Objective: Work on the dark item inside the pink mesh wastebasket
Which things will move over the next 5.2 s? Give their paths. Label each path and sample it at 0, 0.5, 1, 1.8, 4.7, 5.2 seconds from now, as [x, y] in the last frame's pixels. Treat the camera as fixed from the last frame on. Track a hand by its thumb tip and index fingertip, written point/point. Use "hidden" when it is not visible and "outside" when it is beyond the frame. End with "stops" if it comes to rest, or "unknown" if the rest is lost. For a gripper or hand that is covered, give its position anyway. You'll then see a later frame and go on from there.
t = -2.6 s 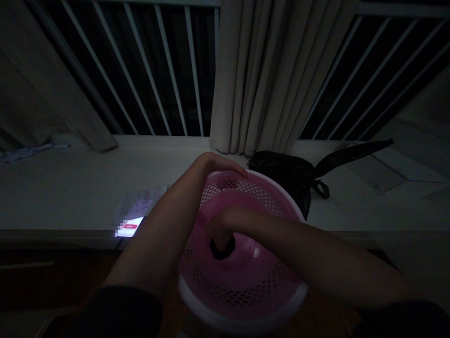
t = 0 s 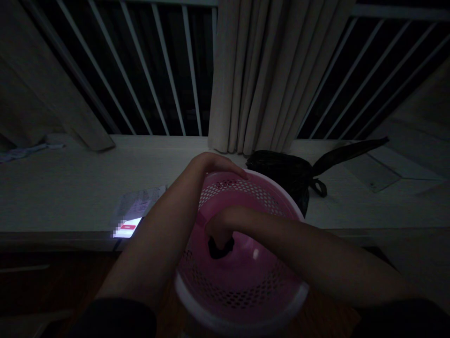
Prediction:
small dark cloth: [221, 249] [221, 248] [220, 249] [221, 250] [220, 234] [221, 234]
left hand: [242, 179]/[239, 186] [241, 180]/[240, 185] [244, 180]/[241, 186] [242, 180]/[241, 186] [254, 169]/[250, 188] [254, 171]/[253, 184]
right hand: [219, 251]/[223, 246] [221, 249]/[224, 246] [221, 252]/[224, 244] [218, 250]/[221, 246] [217, 235]/[220, 233] [219, 238]/[216, 232]

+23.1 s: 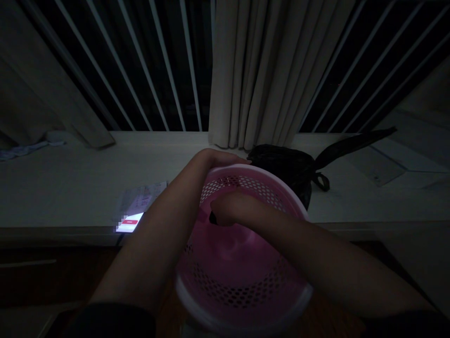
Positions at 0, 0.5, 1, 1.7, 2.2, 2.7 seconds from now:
small dark cloth: [214, 219] [217, 222] [220, 223] [224, 224] [227, 228] [230, 233]
left hand: [251, 164]/[249, 182] [258, 164]/[252, 186] [247, 179]/[249, 188] [245, 181]/[254, 183] [249, 183]/[256, 182] [235, 181]/[240, 178]

